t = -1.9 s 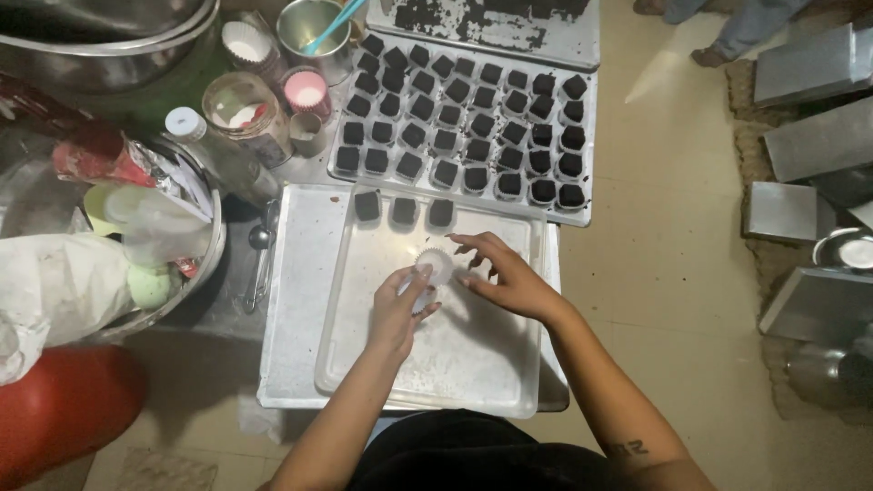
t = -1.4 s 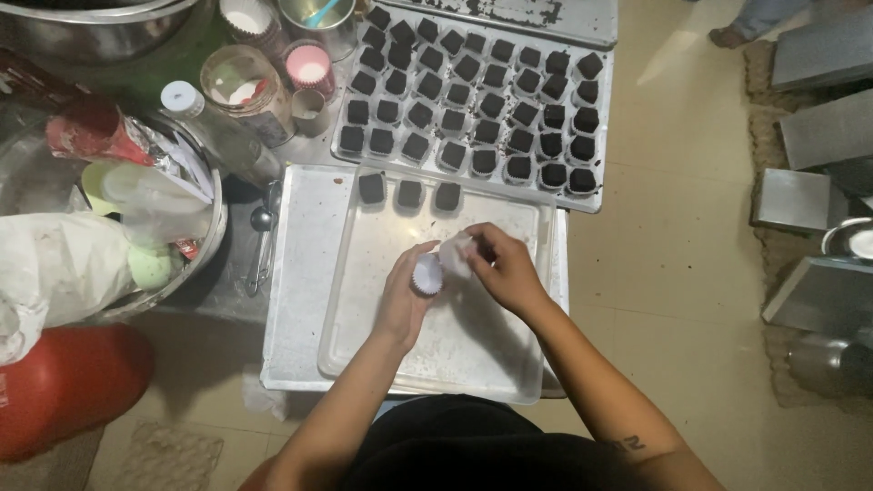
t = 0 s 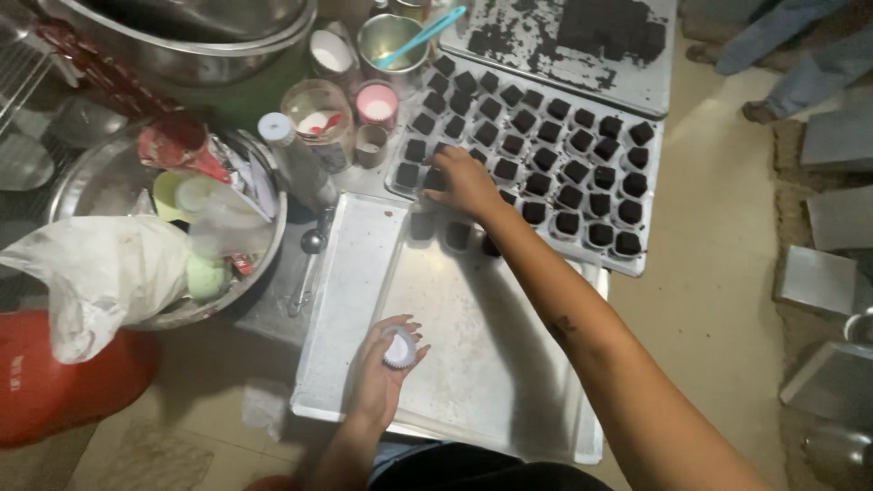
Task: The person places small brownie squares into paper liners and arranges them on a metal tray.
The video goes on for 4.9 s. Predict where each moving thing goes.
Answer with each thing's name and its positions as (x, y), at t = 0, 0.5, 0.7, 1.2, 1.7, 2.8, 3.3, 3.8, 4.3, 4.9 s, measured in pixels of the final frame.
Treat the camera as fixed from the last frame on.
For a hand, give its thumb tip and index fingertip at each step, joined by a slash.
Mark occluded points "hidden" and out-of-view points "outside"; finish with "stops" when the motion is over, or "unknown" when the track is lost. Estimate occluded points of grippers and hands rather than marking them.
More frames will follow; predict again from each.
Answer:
stack of white paper liners: (398, 349) (386, 357) (389, 356) (414, 347) (416, 343) (398, 349) stops
brownie square in paper liner: (406, 176) (406, 175) (411, 177) (494, 202) (519, 250) (524, 246) hidden hidden hidden hidden
brownie square in paper liner: (491, 245) (491, 245) (491, 245) (491, 245) (491, 245) (491, 245) (491, 245) (491, 245) (488, 234) (469, 228)
left hand: (391, 338)/(406, 318) (379, 347)/(396, 328) (383, 346)/(400, 327) (409, 336)/(425, 320) (412, 331)/(427, 317) (394, 333)/(407, 321) stops
right hand: (429, 197)/(429, 164) (407, 190)/(413, 157) (400, 195)/(413, 157) (490, 220)/(499, 194) (519, 267)/(521, 238) (468, 231)/(459, 217) (456, 216)/(453, 213) (493, 252)/(494, 215) (496, 235)/(491, 222) (478, 221)/(470, 216)

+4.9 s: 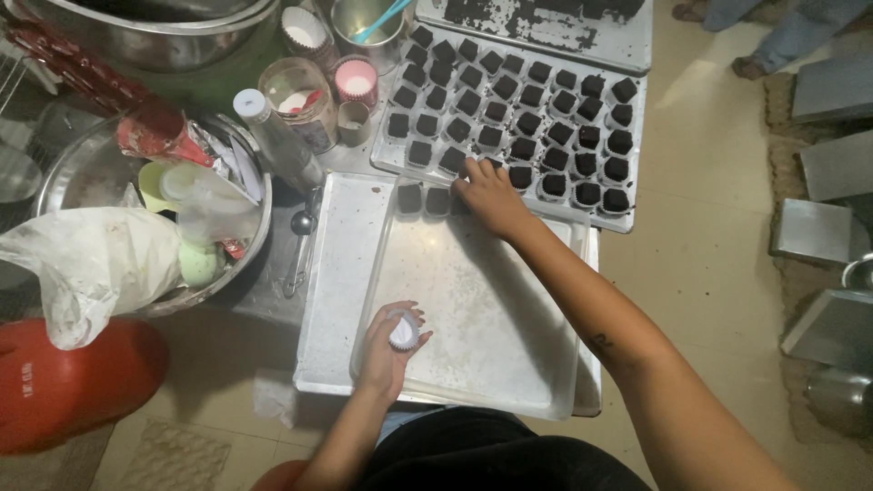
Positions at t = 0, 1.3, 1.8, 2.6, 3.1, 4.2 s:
single white paper liner: hidden (500, 221) (475, 163) hidden hidden hidden
brownie square in paper liner: (420, 154) (420, 154) (420, 154) (418, 155) (422, 147) (540, 242)
left hand: (398, 314)/(410, 303) (405, 312)/(417, 301) (399, 323)/(412, 307) (394, 325)/(409, 311) (393, 317)/(414, 304) (346, 104)/(348, 108)
right hand: (472, 196)/(464, 192) (486, 231)/(497, 211) (460, 180)/(471, 148) (424, 171)/(433, 145) (426, 165)/(438, 145) (530, 262)/(548, 244)

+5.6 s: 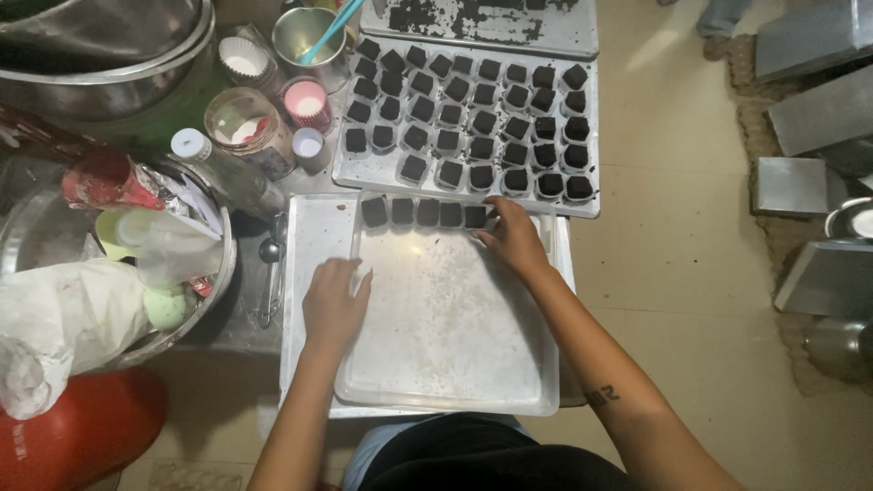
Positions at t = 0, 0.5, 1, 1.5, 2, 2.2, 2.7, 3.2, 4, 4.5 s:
single white paper liner: (491, 222) (497, 224) (491, 224) (495, 240) (528, 259) (532, 260) (526, 256) hidden hidden hidden
brownie square in paper liner: (412, 168) (412, 168) (412, 168) (412, 168) (412, 168) (414, 175) (412, 174) (404, 165) (361, 219) (366, 224)
left hand: (367, 274)/(360, 264) (378, 235)/(364, 191) (375, 233)/(368, 190) (397, 223)/(376, 180) (394, 186)/(411, 157) (396, 190)/(411, 158) (403, 191)/(406, 167) (398, 183)/(397, 158) (367, 240)/(362, 210) (369, 244)/(364, 215)
right hand: (479, 236)/(485, 204) (484, 238)/(496, 204) (478, 238)/(487, 207) (482, 253)/(498, 214) (511, 271)/(531, 233) (513, 271)/(536, 231) (510, 265)/(531, 226) (474, 208)/(480, 180) (451, 198)/(459, 170) (462, 191)/(469, 168)

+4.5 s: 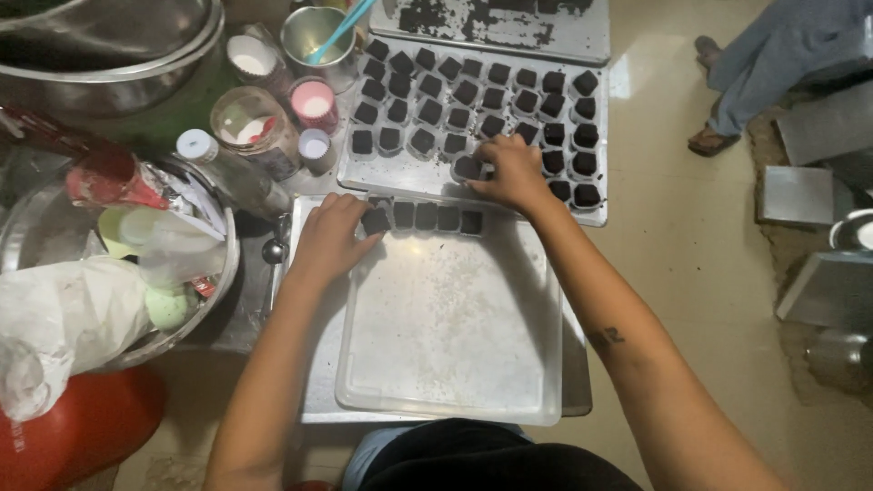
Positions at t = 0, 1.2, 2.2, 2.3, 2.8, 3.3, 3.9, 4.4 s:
brownie square in paper liner: (375, 221) (376, 238) (469, 266) (479, 269) (521, 259) (534, 224) (515, 219) (512, 219)
brownie square in paper liner: (468, 168) (488, 217) stops
left hand: (376, 240)/(371, 210) (375, 251)/(370, 221) (450, 277)/(458, 243) (459, 283)/(472, 247) (487, 286)/(499, 252) (438, 282)/(446, 255) (414, 278)/(418, 250) (440, 251)/(445, 226)
right hand: (471, 188)/(479, 165) (494, 233)/(494, 211) (460, 291)/(463, 235) (466, 293)/(471, 242) (515, 274)/(512, 245) (531, 238)/(535, 215) (511, 232)/(515, 209) (504, 234)/(508, 207)

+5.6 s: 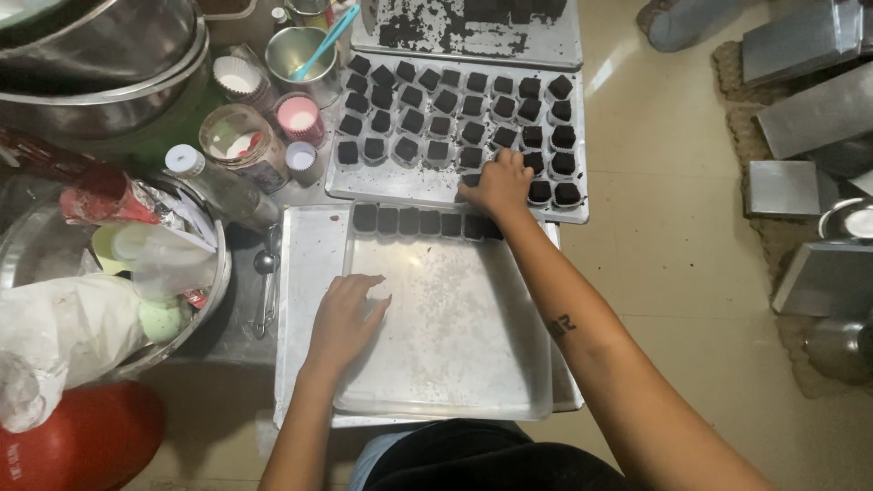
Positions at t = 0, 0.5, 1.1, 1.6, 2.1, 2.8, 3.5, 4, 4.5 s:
brownie square in paper liner: (469, 181) (524, 206) (518, 238) (519, 228) stops
brownie square in paper liner: (567, 194) (567, 194) (567, 194) (567, 194) (567, 194) (567, 194) (567, 192) (572, 190) (546, 219)
left hand: (386, 303)/(382, 281) (410, 294)/(409, 270) (416, 294)/(416, 270) (411, 297)/(411, 274) (407, 297)/(409, 274) (407, 299)/(407, 276) (398, 305)/(397, 282) (402, 303)/(401, 280) (441, 312)/(445, 286)
right hand: (460, 189)/(487, 178) (515, 215)/(539, 213) (509, 247)/(535, 241) (513, 234)/(536, 229) (525, 243)/(537, 224) (554, 234)/(568, 207) (552, 204)/(587, 169) (559, 200)/(595, 170) (530, 232)/(576, 190)

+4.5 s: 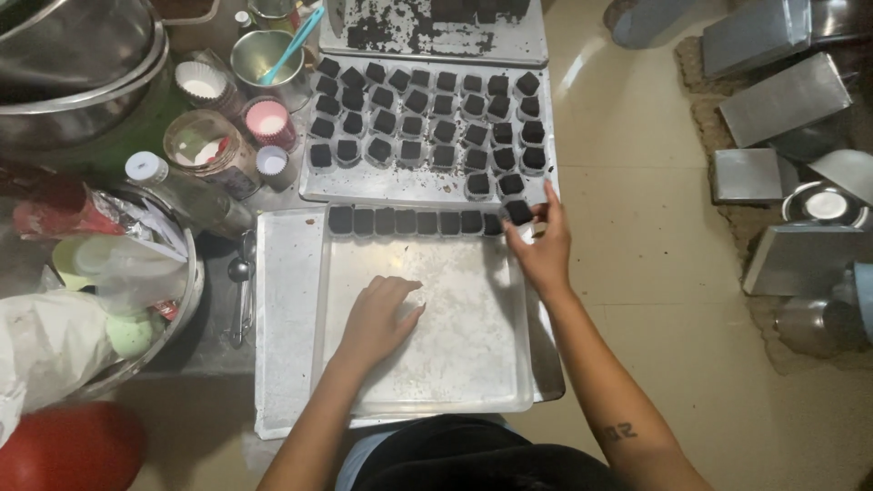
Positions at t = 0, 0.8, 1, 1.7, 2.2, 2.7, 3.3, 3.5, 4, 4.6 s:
single white paper liner: hidden hidden hidden (444, 269) (519, 236) hidden hidden hidden hidden hidden
brownie square in paper liner: (518, 213) (385, 273) (378, 270) (374, 265) (349, 251) (350, 254) hidden hidden hidden hidden
left hand: (419, 310)/(422, 284) (388, 321)/(377, 280) (380, 313)/(366, 272) (381, 271)/(367, 238) (354, 253)/(336, 222) (355, 254)/(336, 224) (354, 245)/(335, 211) stops
right hand: (504, 227)/(547, 183) (383, 292)/(389, 246) (388, 299)/(391, 249) (440, 282)/(445, 234) (506, 249)/(524, 209) (541, 245)/(566, 211) (548, 241)/(577, 209) (548, 243)/(577, 211) (541, 220)/(560, 190) (501, 194)/(528, 145)

